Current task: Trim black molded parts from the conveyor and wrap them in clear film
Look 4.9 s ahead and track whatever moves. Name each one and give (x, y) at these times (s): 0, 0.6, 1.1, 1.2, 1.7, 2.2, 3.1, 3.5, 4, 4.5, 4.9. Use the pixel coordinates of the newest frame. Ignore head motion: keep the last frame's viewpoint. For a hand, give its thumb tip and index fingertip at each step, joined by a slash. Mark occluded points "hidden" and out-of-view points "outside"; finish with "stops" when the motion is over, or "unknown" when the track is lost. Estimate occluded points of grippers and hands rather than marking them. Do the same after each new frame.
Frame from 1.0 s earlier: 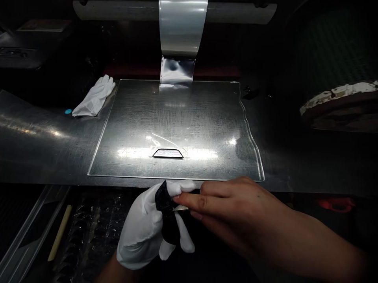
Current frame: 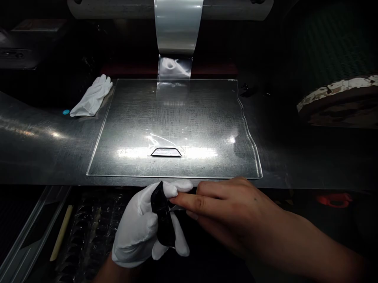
black trapezoid molded part: (163, 214) (164, 215) (165, 209) (164, 211) (166, 217) (165, 207) (171, 208) (173, 208) (176, 209) (176, 206) (166, 196)
cream utility knife: (181, 208) (181, 210) (181, 223) (180, 222) (184, 212) (198, 201) (188, 184) (190, 182) (193, 185) (192, 183) (197, 184)
left hand: (158, 211)/(184, 185) (160, 212)/(185, 188) (159, 205)/(180, 186) (156, 205)/(181, 184) (157, 210)/(184, 192) (157, 199)/(182, 180) (179, 207)/(191, 188) (182, 206)/(192, 193) (182, 204)/(194, 196) (186, 206)/(191, 198) (167, 191)/(172, 183)
right hand: (195, 212)/(171, 200) (196, 212)/(172, 202) (197, 225)/(171, 217) (196, 225)/(170, 213) (197, 216)/(173, 205) (212, 208)/(187, 190) (201, 187)/(186, 175) (202, 182)/(188, 171) (209, 188)/(190, 175) (203, 184)/(189, 171) (210, 188)/(195, 178)

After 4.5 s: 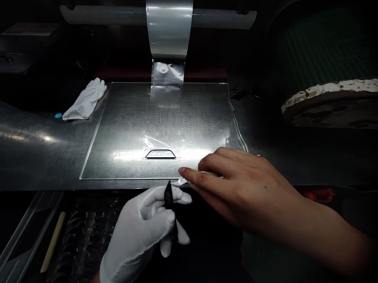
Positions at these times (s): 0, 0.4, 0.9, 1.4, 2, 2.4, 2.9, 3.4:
black trapezoid molded part: (169, 206) (159, 196) (155, 197) (156, 196) (157, 196) (157, 194) (155, 190) (152, 188)
cream utility knife: (184, 183) (189, 183) (179, 183) (178, 185) (179, 190) (179, 189) (180, 189) (182, 190)
left hand: (179, 205)/(185, 198) (160, 192)/(166, 184) (159, 193)/(167, 173) (163, 197)/(163, 174) (156, 192)/(158, 177) (156, 188)/(162, 177) (155, 184)/(163, 173) (148, 182)/(154, 173)
right hand: (195, 184)/(182, 171) (201, 187)/(186, 178) (186, 189)/(182, 186) (186, 191)/(182, 189) (195, 192)/(188, 192) (195, 190)/(187, 189) (197, 190)/(185, 187) (199, 192)/(186, 188)

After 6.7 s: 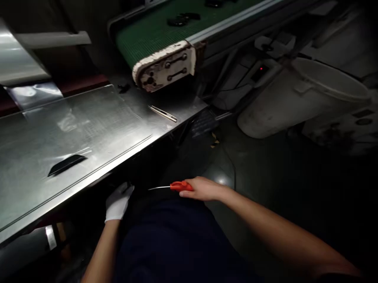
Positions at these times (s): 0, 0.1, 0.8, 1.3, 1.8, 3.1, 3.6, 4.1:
black trapezoid molded part: hidden (130, 190) (114, 195) (86, 204) (69, 184) (100, 121) (103, 116) (81, 153)
black trapezoid molded part: (67, 164) (67, 164) (67, 164) (67, 164) (67, 164) (83, 164) (87, 164) (90, 164)
orange air blow gun: (181, 186) (187, 187) (213, 125) (196, 122) (196, 122) hidden hidden hidden
roll of clear film: (18, 57) (18, 57) (18, 57) (18, 57) (18, 57) (9, 50) (3, 49) outside
right hand: (180, 194)/(184, 191) (186, 195)/(187, 192) (205, 125)/(206, 123) (141, 165)/(137, 166) (60, 164)/(56, 166) (93, 117)/(94, 119) (96, 116)/(95, 115) (80, 142)/(79, 143)

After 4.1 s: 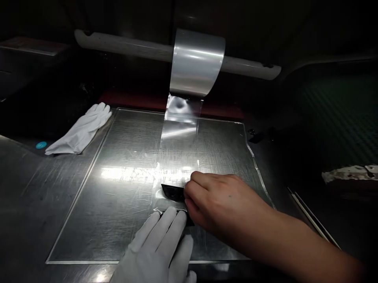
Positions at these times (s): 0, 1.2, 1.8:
cream utility knife: (313, 220) (315, 213) (171, 203)
left hand: (191, 262)/(188, 236) (149, 227)/(154, 203) (153, 210)/(158, 196)
right hand: (193, 198)/(195, 203) (316, 217)/(308, 207) (187, 208)/(172, 198)

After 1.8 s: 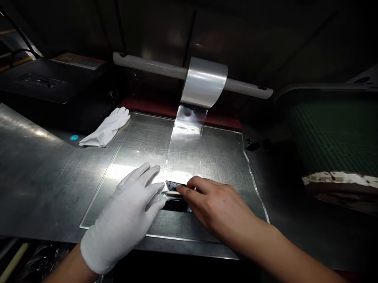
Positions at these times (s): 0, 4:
cream utility knife: (176, 193) (297, 219)
left hand: (162, 196)/(167, 186) (171, 201)/(174, 197)
right hand: (190, 197)/(178, 188) (195, 197)/(188, 195)

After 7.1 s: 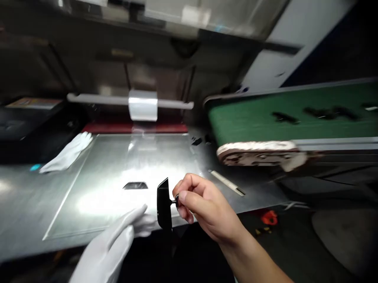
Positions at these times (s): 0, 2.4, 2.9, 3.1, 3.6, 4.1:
black trapezoid molded part: (164, 204) hidden hidden hidden (136, 241) (137, 247)
cream utility knife: (227, 183) (227, 183) (227, 183) (225, 182) (161, 227) (152, 238)

